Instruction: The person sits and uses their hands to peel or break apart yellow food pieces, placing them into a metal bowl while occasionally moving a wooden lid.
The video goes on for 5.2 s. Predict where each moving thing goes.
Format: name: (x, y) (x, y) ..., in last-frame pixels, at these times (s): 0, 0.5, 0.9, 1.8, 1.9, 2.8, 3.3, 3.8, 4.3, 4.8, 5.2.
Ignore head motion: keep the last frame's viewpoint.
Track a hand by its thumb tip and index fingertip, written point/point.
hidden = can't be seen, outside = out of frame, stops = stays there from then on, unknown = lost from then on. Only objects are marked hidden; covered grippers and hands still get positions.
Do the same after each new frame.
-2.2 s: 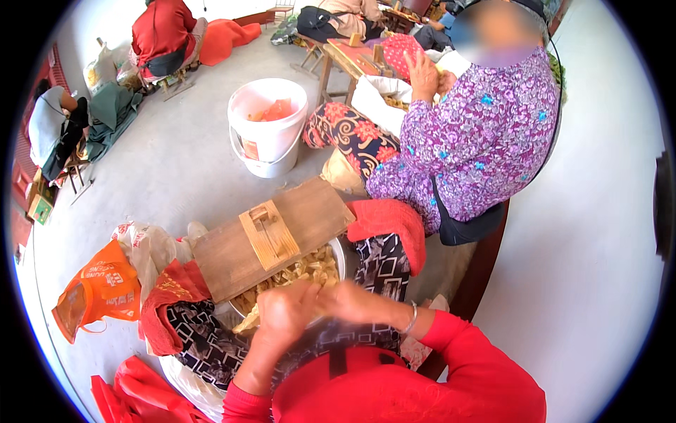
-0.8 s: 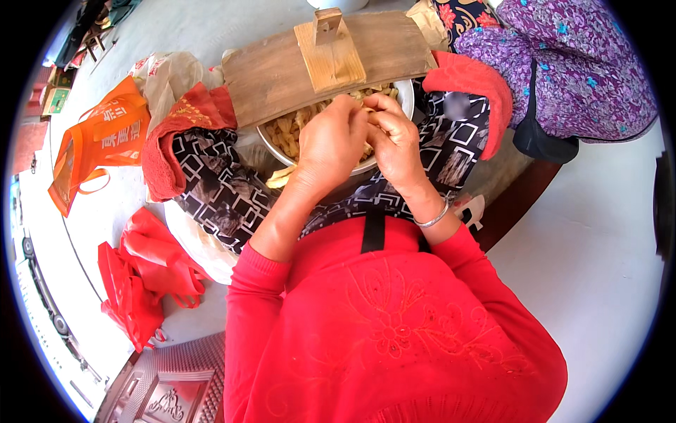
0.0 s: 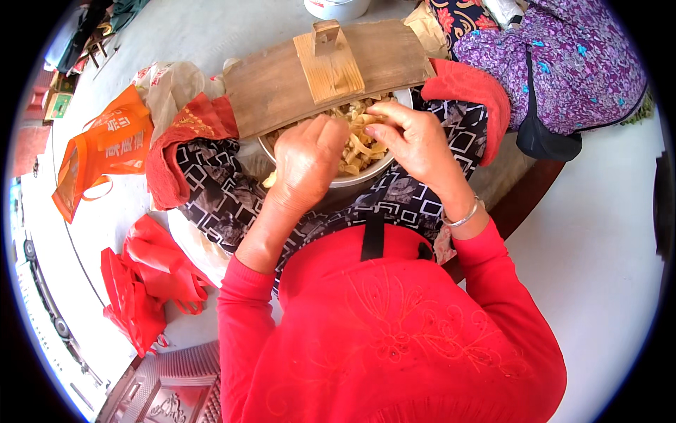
long yellow tofu skin strip: (357, 125) (353, 131) (349, 114) (329, 96) (335, 127) (348, 124) (356, 149) (353, 131) (342, 122) (323, 78) (306, 86)
left hand: (342, 135)/(340, 131) (344, 143)/(344, 146) (334, 113)/(339, 124) (316, 91)/(316, 97) (337, 102)/(344, 107) (350, 141)/(355, 142) (345, 155)/(351, 129) (339, 141)/(347, 144) (337, 136)/(335, 130) (308, 82)/(310, 84) (297, 87)/(294, 88)
right hand: (371, 128)/(372, 115) (368, 130)/(358, 116) (370, 104)/(363, 103) (344, 87)/(345, 80) (337, 93)/(345, 95) (350, 123)/(352, 120) (353, 145)/(341, 149) (361, 127)/(360, 123) (353, 122)/(345, 114) (353, 72)/(353, 72) (350, 83)/(349, 77)

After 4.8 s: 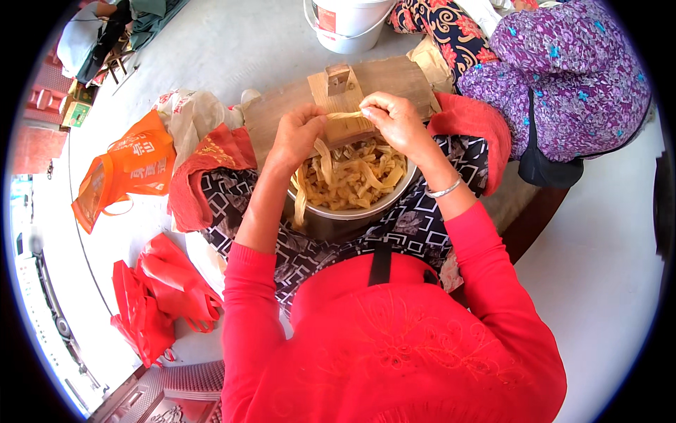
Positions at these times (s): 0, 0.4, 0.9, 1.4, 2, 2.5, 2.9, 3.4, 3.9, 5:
long yellow tofu skin strip: (338, 115) (322, 121) (342, 198) (366, 159) (367, 179) (356, 183) (370, 179) (363, 155) (366, 162) (351, 146)
left hand: (324, 119)/(326, 120) (314, 123)/(311, 124) (341, 175)/(337, 190) (369, 181)/(376, 169) (365, 186)/(367, 164) (343, 176)/(352, 188) (352, 184)/(360, 201) (348, 166)/(347, 165) (350, 165)/(350, 170) (341, 144)/(341, 148)
right hand: (366, 111)/(365, 111) (363, 121)/(362, 115) (361, 203)/(368, 210) (363, 157)/(362, 147) (364, 178)/(356, 178) (367, 182)/(367, 178) (386, 160)/(379, 158) (370, 159)/(368, 161) (374, 146)/(367, 147) (364, 132)/(363, 127)

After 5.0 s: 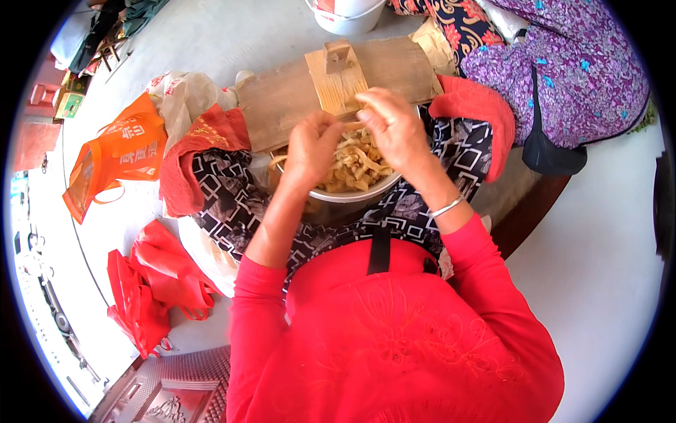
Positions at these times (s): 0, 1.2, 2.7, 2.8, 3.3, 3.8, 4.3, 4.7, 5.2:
long yellow tofu skin strip: (350, 126) (360, 164) (351, 139) (352, 141) (343, 97) (326, 109) (352, 160) (419, 173) (351, 174)
left hand: (339, 124)/(339, 128) (359, 179)/(358, 183) (347, 147)/(342, 156) (347, 144)/(343, 155) (327, 103)/(330, 102) (320, 109)/(317, 111) (349, 170)/(343, 173) (389, 174)/(397, 173) (346, 185)/(347, 184)
right hand: (363, 111)/(363, 105) (363, 165)/(371, 164) (359, 135)/(355, 133) (361, 133)/(357, 134) (364, 90)/(363, 92) (373, 102)/(374, 100) (363, 167)/(378, 173) (403, 174)/(381, 159) (353, 172)/(361, 176)

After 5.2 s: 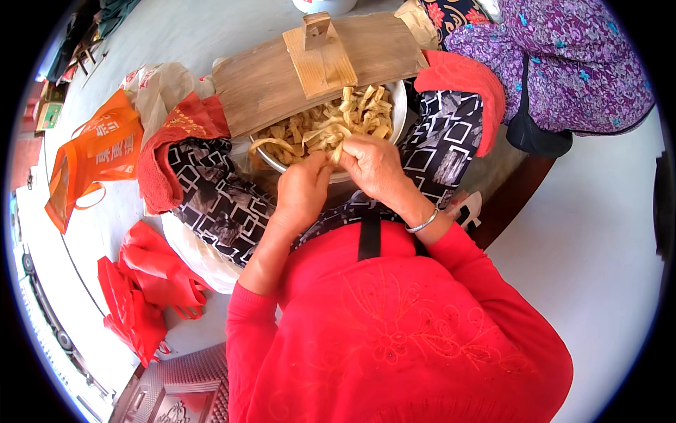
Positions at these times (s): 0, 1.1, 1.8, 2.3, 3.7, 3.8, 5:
long yellow tofu skin strip: (336, 154) (322, 132) (339, 123) (333, 114) (316, 75) (294, 76) (350, 150)
left hand: (331, 167)/(332, 166) (308, 148)/(307, 144) (339, 144)/(339, 138) (315, 112)/(319, 111) (299, 75)/(298, 75) (288, 77)/(285, 77) (492, 138)/(497, 118)
right hand: (338, 153)/(346, 156) (355, 116)/(358, 84) (349, 126)/(343, 116) (338, 120)/(329, 114) (341, 70)/(341, 69) (347, 73)/(347, 72) (489, 102)/(488, 64)

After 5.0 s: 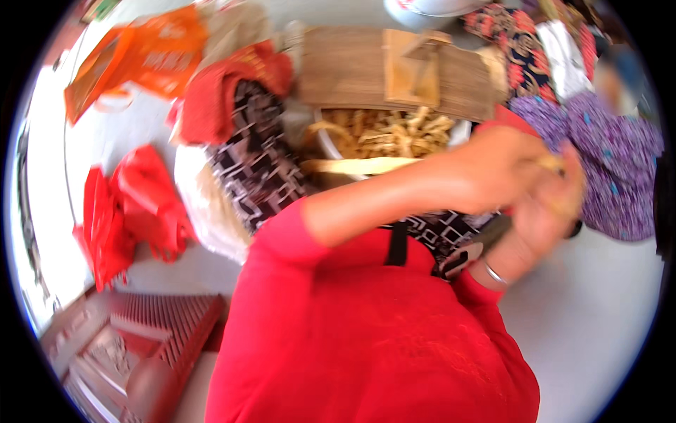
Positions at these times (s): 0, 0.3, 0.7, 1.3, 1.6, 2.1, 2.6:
long yellow tofu skin strip: (423, 165) (464, 125) (439, 145) (427, 137) (428, 128) (421, 86) (338, 148)
left hand: (546, 210)/(552, 196) (458, 142)/(462, 140) (425, 149)/(437, 134) (404, 141)/(403, 145) (405, 133)/(406, 127) (404, 79)/(405, 85) (391, 84)/(387, 85)
right hand: (547, 179)/(558, 150) (464, 119)/(468, 104) (440, 141)/(422, 145) (441, 134)/(446, 128) (447, 129)/(450, 106) (445, 92)/(439, 89) (436, 105)/(441, 98)

